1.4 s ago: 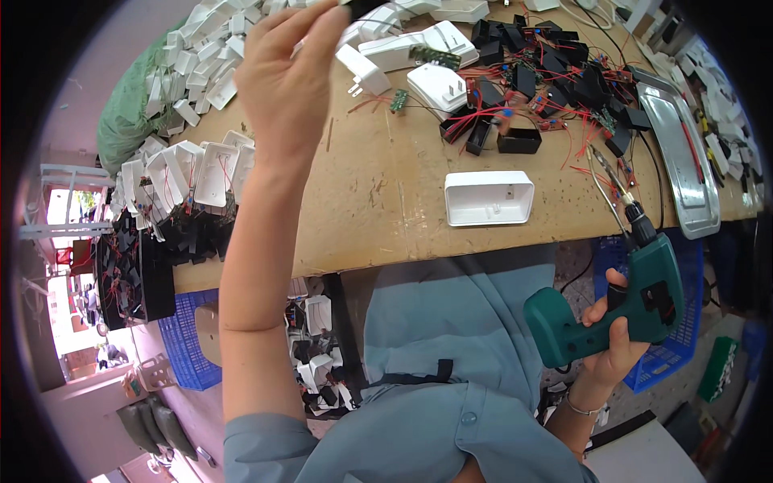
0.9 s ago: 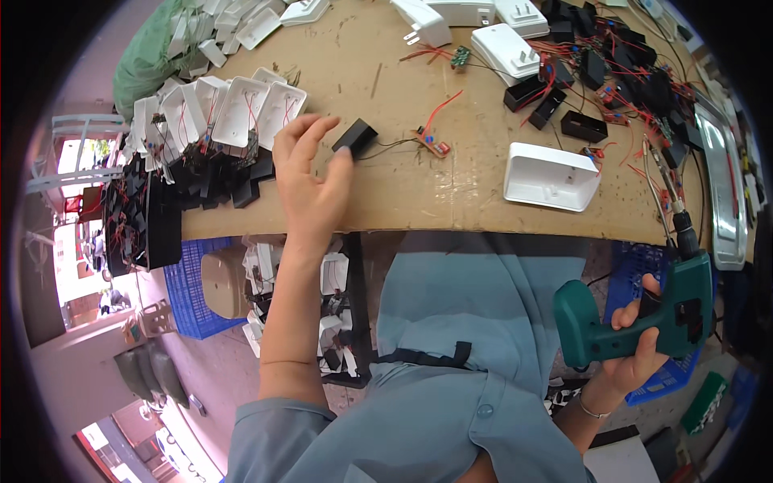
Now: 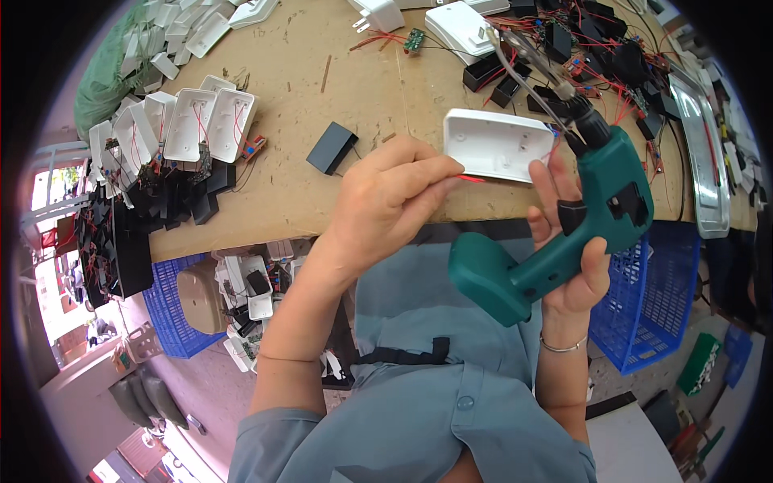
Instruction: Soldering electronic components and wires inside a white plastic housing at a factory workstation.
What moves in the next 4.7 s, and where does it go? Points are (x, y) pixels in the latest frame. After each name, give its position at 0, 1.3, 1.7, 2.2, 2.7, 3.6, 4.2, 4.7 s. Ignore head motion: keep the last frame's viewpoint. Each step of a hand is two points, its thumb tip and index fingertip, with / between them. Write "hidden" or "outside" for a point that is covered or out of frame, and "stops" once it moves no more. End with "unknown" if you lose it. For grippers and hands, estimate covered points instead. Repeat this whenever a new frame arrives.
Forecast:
green soldering gun: (604, 205) (575, 216) (620, 281) (593, 271) (610, 279) (593, 269) (590, 263) (614, 335)
black box with wired circuit board: (332, 147) (349, 167) (357, 176) (367, 180) (370, 181) (368, 181) (370, 181) (351, 186)
left hand: (449, 181)/(454, 165) (466, 208)/(468, 200) (479, 226)/(488, 222) (479, 249)/(492, 247) (473, 250)/(486, 246) (476, 243)/(490, 238) (472, 251)/(479, 247) (468, 184)/(473, 176)
right hand: (607, 240)/(586, 159) (574, 264)/(542, 179) (542, 284)/(609, 239) (519, 267)/(577, 235) (529, 280)/(592, 240) (514, 267)/(577, 232) (510, 270)/(566, 233) (552, 328)/(605, 288)

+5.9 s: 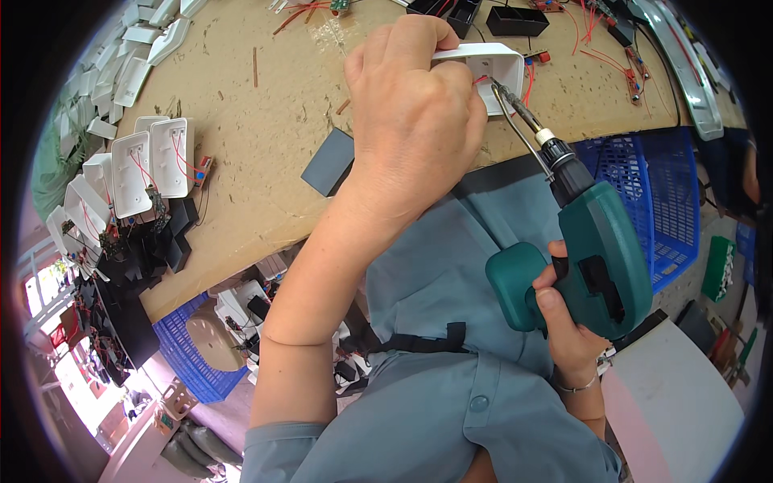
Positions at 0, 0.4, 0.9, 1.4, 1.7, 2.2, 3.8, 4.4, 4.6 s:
green soldering gun: (598, 260) (595, 253) (600, 251) (603, 256) (600, 253) (604, 250) (653, 295) (660, 294) (643, 299)
left hand: (460, 90)/(454, 88) (481, 68)/(473, 64) (467, 89)/(461, 83) (467, 89)/(462, 84) (467, 75)/(460, 72) (478, 67)/(470, 63) (464, 120)/(474, 98) (463, 109)/(464, 101) (461, 96)/(460, 83)
right hand: (540, 297)/(558, 248) (540, 291)/(556, 248) (544, 289)/(558, 252) (543, 296)/(570, 237) (539, 296)/(565, 237) (544, 295)/(572, 235) (599, 319)/(643, 253) (609, 320)/(661, 258) (589, 328)/(630, 258)

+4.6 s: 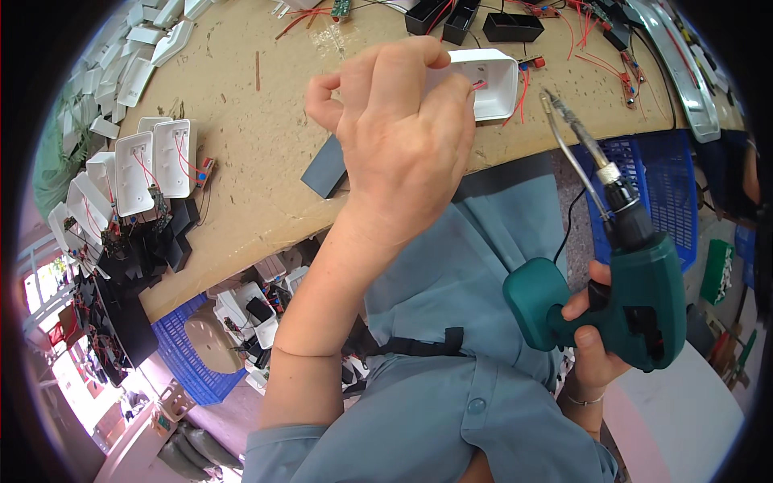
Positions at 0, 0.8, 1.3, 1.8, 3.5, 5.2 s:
green soldering gun: (638, 299) (601, 258) (598, 248) (601, 246) (644, 277) (754, 238)
white plastic housing: (465, 80) (472, 82) (473, 82) (475, 81) (469, 78) (67, 201)
left hand: (458, 101)/(457, 89) (460, 94)/(455, 88) (460, 93)/(455, 88) (460, 94)/(455, 88) (462, 91)/(459, 83) (72, 204)/(56, 221)
right hand: (584, 329)/(625, 260) (542, 289)/(570, 237) (542, 280)/(558, 238) (544, 280)/(563, 242) (587, 297)/(626, 235) unknown

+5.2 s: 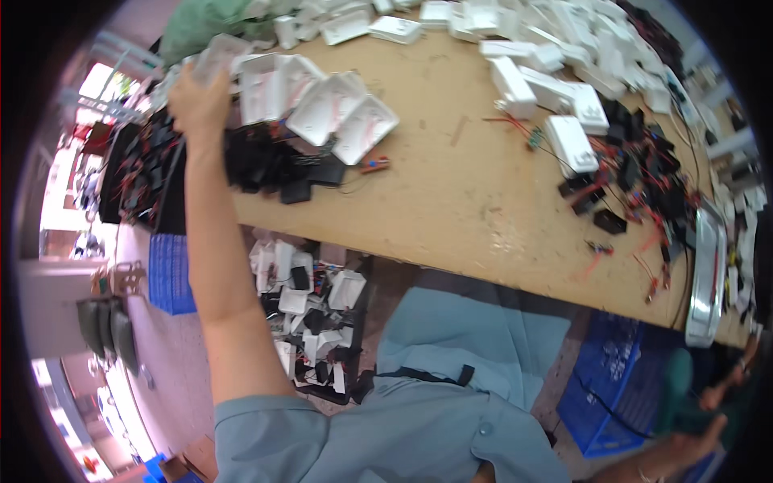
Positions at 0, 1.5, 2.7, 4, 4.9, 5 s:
green soldering gun: (691, 408) (643, 387) (644, 410) (623, 384) (587, 394) (585, 392)
white plastic housing: hidden (520, 226) (488, 209) (488, 209) (547, 230) (548, 229)
black box with wired circuit board: (588, 200) (588, 200) (416, 98) (422, 227) stops
left hand: (223, 66)/(194, 61) (548, 268)/(571, 258) (382, 16)/outside (537, 258)/(546, 258) (539, 242)/(537, 241) (540, 240)/(536, 239)
right hand: (720, 424)/(736, 385) (619, 398)/(647, 366) (624, 424)/(644, 390) (588, 397)/(611, 356) (544, 405)/(574, 370) (540, 405)/(571, 370)

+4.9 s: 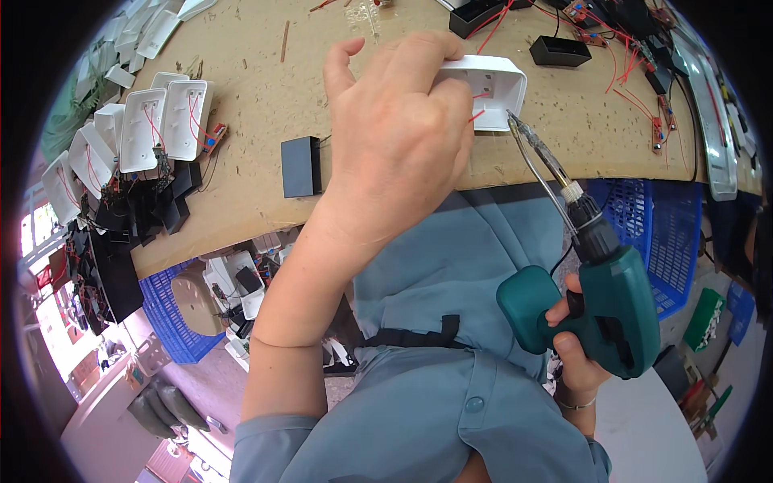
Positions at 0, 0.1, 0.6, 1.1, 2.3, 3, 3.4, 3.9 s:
green soldering gun: (614, 310) (610, 308) (594, 301) (592, 282) (592, 282) (599, 284) (597, 279) (601, 292)
white plastic housing: (473, 91) (475, 90) (483, 91) (491, 89) (493, 89) (496, 87) hidden hidden
left hand: (455, 108)/(449, 108) (455, 105)/(448, 106) (466, 97)/(456, 93) (462, 102)/(453, 99) (477, 90)/(467, 88) (464, 95)/(455, 95) unknown
right hand: (555, 340)/(586, 276) (550, 339)/(582, 276) (526, 331)/(560, 271) (525, 314)/(551, 264) (523, 315)/(550, 267) (529, 315)/(565, 260) (527, 312)/(559, 262) (532, 321)/(578, 253)

